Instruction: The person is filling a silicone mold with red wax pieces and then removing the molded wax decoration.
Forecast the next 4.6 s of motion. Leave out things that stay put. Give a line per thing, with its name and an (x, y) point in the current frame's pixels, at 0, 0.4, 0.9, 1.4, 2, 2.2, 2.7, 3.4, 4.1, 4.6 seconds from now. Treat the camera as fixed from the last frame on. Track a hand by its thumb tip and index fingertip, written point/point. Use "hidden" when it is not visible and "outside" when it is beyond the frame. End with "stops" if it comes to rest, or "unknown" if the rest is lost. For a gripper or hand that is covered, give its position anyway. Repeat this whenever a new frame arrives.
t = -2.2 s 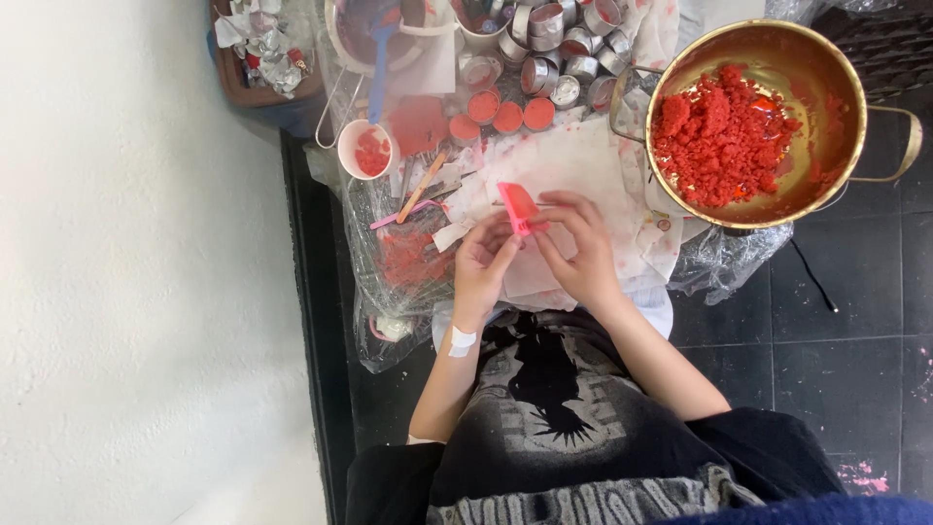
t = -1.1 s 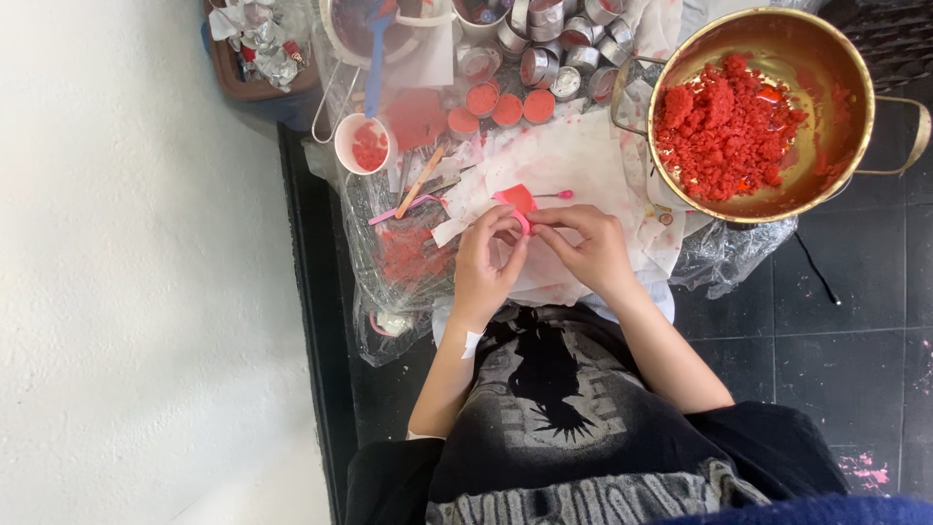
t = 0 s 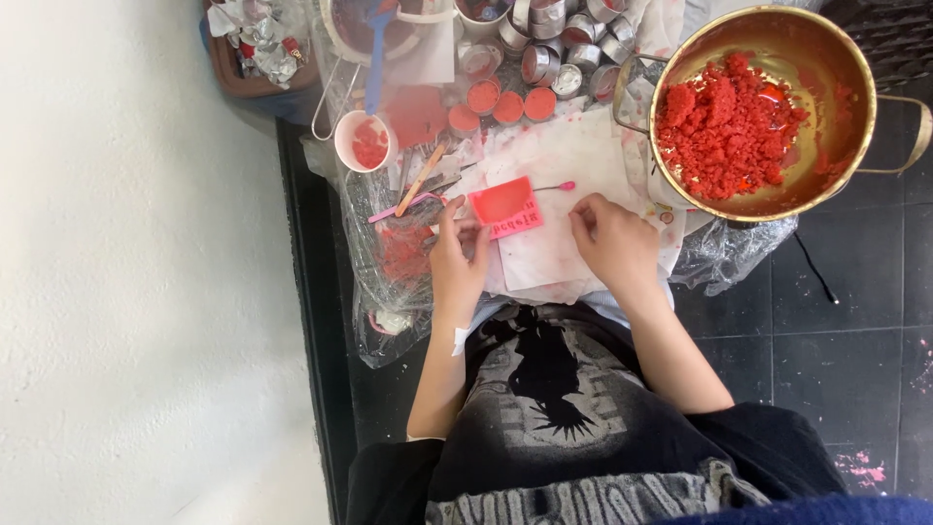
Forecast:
pink silicone mold: (506, 210) (507, 205) (510, 213) (510, 206) (506, 210) (497, 214) (494, 223) (504, 237) (513, 225) (518, 218)
molded red wax slab: (503, 200) (507, 193) (509, 200) (510, 200) (511, 199) (501, 205) (500, 212) (502, 228) (507, 221) (511, 212)
left hand: (488, 230)/(460, 199) (492, 227)/(471, 204) (517, 241)/(485, 213) (508, 231)/(491, 218) (505, 234)/(486, 209) (491, 230)/(480, 212) (484, 233)/(480, 211) (476, 233)/(474, 221) (519, 235)/(475, 204) (518, 241)/(510, 233)
right hand: (572, 218)/(579, 214) (535, 230)/(539, 205) (526, 237)/(525, 215) (527, 232)/(524, 212) (517, 237)/(518, 217) (514, 239)/(512, 220) (506, 249)/(502, 224) (542, 224)/(539, 222) (538, 231)/(532, 228) (528, 237)/(526, 231)

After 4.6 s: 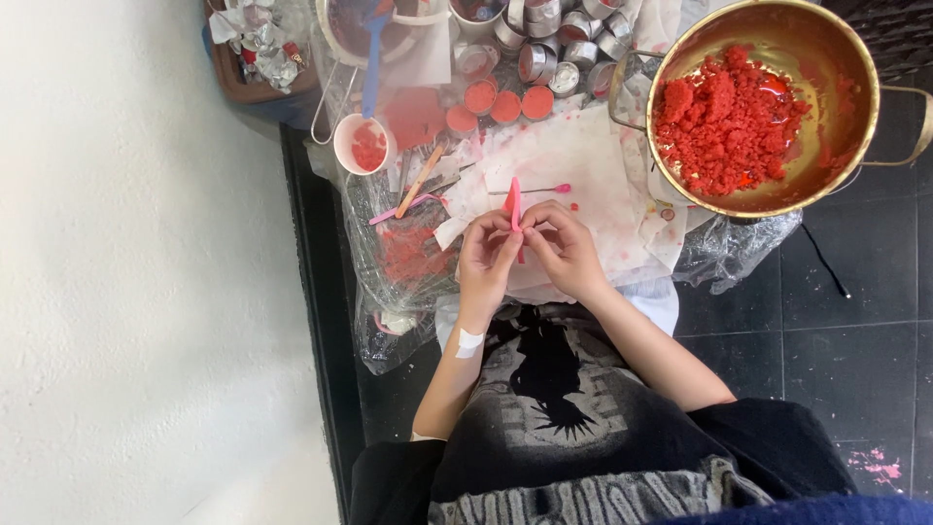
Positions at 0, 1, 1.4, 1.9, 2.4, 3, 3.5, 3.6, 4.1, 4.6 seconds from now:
pink silicone mold: (516, 213) (522, 215) (510, 225) (500, 235) (504, 239) (498, 243) (494, 242) (495, 242) (494, 244) (502, 233)
molded red wax slab: (509, 207) (513, 214) (504, 224) (497, 251) (498, 251) (493, 231) (489, 229) (490, 229) (491, 227) (492, 240)
left hand: (516, 235)/(508, 228) (514, 241)/(512, 239) (498, 235)/(497, 238) (495, 234)/(487, 233) (497, 245)/(494, 241) (491, 244)/(485, 244) (485, 240)/(481, 240) (487, 241)/(481, 239) (490, 235)/(485, 232) (505, 234)/(496, 233)
right hand: (526, 232)/(524, 226) (526, 236)/(532, 232) (526, 230)/(529, 229) (514, 244)/(507, 225) (510, 243)/(509, 229) (510, 244)/(505, 233) (506, 240)/(509, 227) (507, 239)/(507, 227) (507, 243)/(502, 232) (512, 226)/(508, 218)

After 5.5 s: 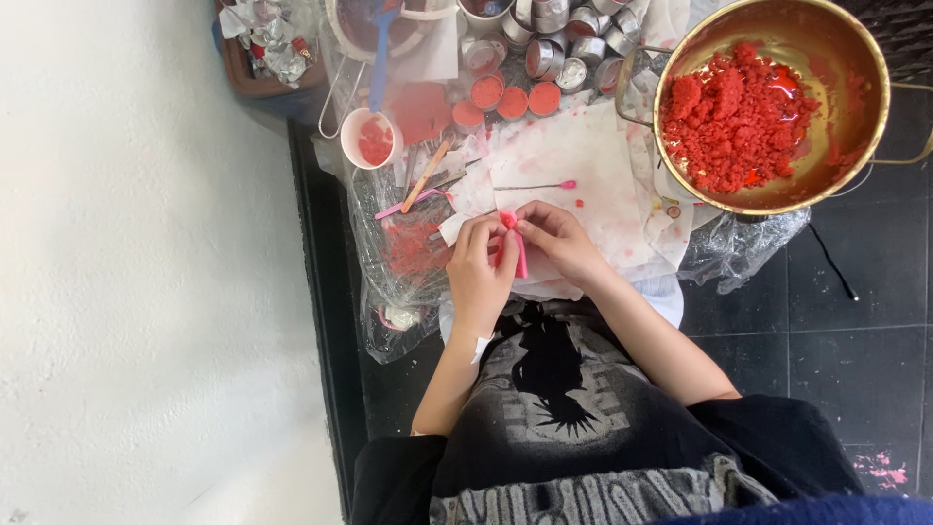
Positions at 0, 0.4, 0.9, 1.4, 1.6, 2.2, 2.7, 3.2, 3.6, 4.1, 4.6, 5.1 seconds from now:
pink silicone mold: (516, 245) (515, 246) (513, 248) (511, 247) (511, 247) (505, 241) (505, 232) (503, 232) (511, 241) (512, 231) (512, 230) (504, 222)
left hand: (514, 234)/(503, 232) (508, 233)/(498, 230) (510, 227)/(500, 224) (497, 226)/(494, 225) (497, 228)/(493, 225) (492, 224)/(503, 214) (507, 231)/(502, 215) (506, 228)/(495, 216) (504, 234)/(489, 223) (498, 234)/(484, 217) (507, 241)/(490, 213) (505, 237)/(494, 221)
right hand: (520, 224)/(513, 224) (519, 225)/(513, 225) (518, 228)/(513, 225) (518, 228)/(513, 225) (519, 228)/(514, 225) (518, 223)/(513, 221) (518, 226)/(511, 222) (518, 234)/(513, 227) (522, 241)/(521, 236) (527, 240)/(528, 233) (529, 236)/(531, 231) (519, 238)/(518, 230)

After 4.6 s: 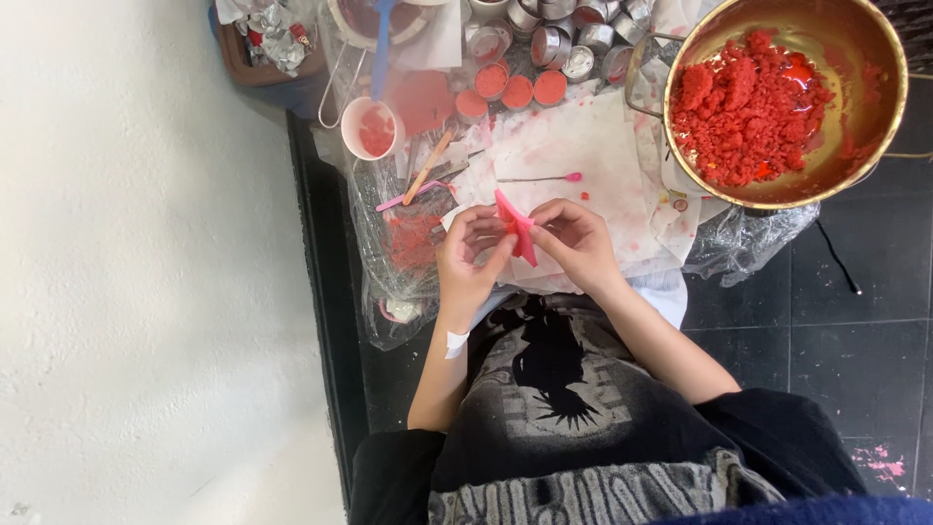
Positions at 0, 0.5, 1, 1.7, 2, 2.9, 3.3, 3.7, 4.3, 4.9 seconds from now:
pink silicone mold: (516, 226) (508, 218) (489, 235) (490, 227) (512, 205) (527, 222) (526, 224) (528, 223) (535, 219) (524, 223)
molded red wax slab: (510, 229) (513, 234) (485, 244) (494, 246) (516, 218) (528, 239) stops
left hand: (512, 236)/(494, 208) (509, 233)/(499, 217) (475, 234)/(471, 221) (477, 226)/(480, 226) (499, 220)/(489, 200) (503, 228)/(494, 227) (505, 227)/(494, 230) (507, 227)/(500, 214) (507, 236)/(513, 225) (515, 238)/(511, 222)
right hand: (534, 232)/(536, 227) (524, 234)/(522, 226) (497, 231)/(486, 222) (499, 224)/(487, 221) (530, 213)/(529, 202) (528, 220)/(533, 205) (536, 225)/(537, 213) (544, 223)/(533, 212) (555, 229)/(539, 214) (550, 215)/(539, 208)

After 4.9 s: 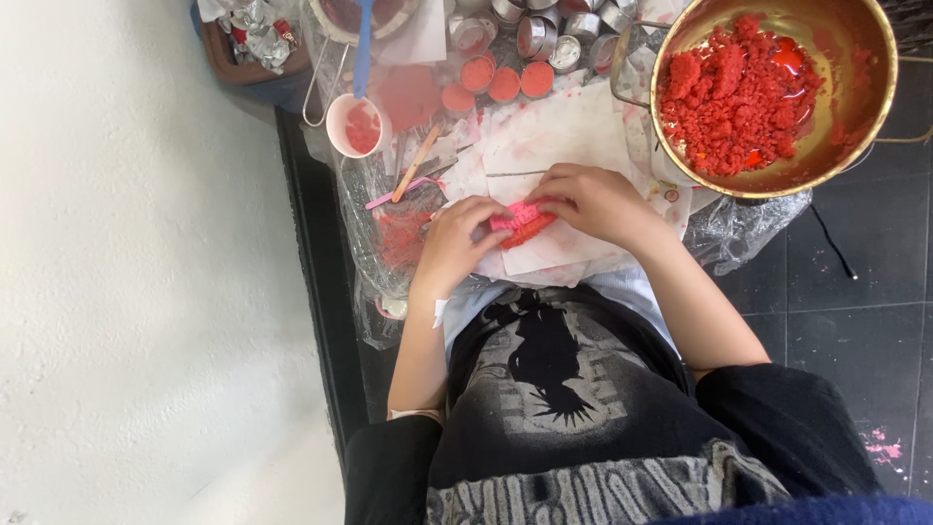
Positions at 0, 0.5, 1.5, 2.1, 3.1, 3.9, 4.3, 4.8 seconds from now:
pink silicone mold: (519, 217) (517, 215) (523, 213) (530, 209) (519, 196) (525, 210) stops
right hand: (545, 208)/(534, 201) (544, 204)/(535, 197) (539, 219)/(535, 204) (540, 221)/(535, 204) (537, 216)/(557, 187) (557, 222)/(561, 192) (562, 218)/(568, 206) (552, 213)/(567, 208)

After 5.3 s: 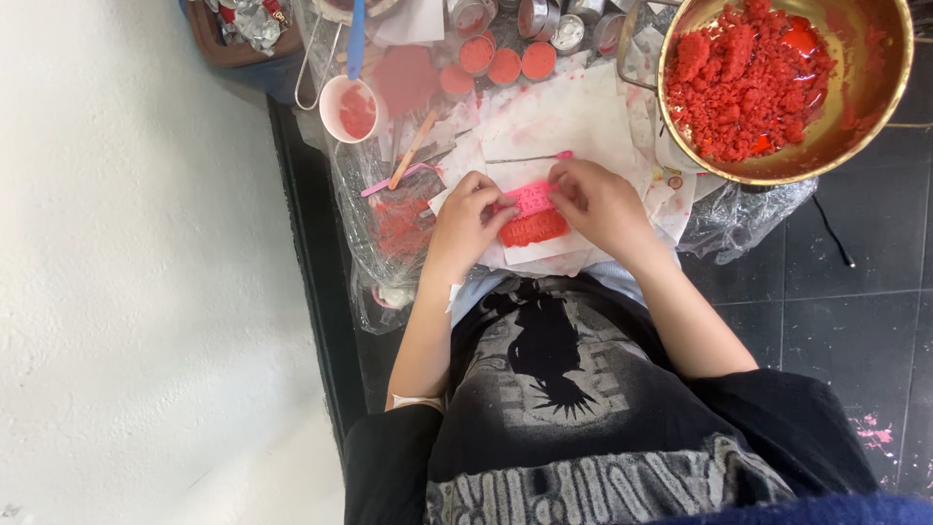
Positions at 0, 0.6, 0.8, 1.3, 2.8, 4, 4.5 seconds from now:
left hand: (515, 211)/(505, 202) (513, 209)/(506, 198) (513, 206)/(504, 192) (511, 207)/(503, 201) (511, 208)/(504, 196) (505, 199)/(502, 184) (510, 192)/(506, 179)
right hand: (554, 198)/(557, 183) (541, 206)/(548, 196) (539, 204)/(547, 195) (539, 207)/(544, 193) (512, 219)/(544, 186) (548, 212)/(548, 168) (554, 185)/(559, 148)

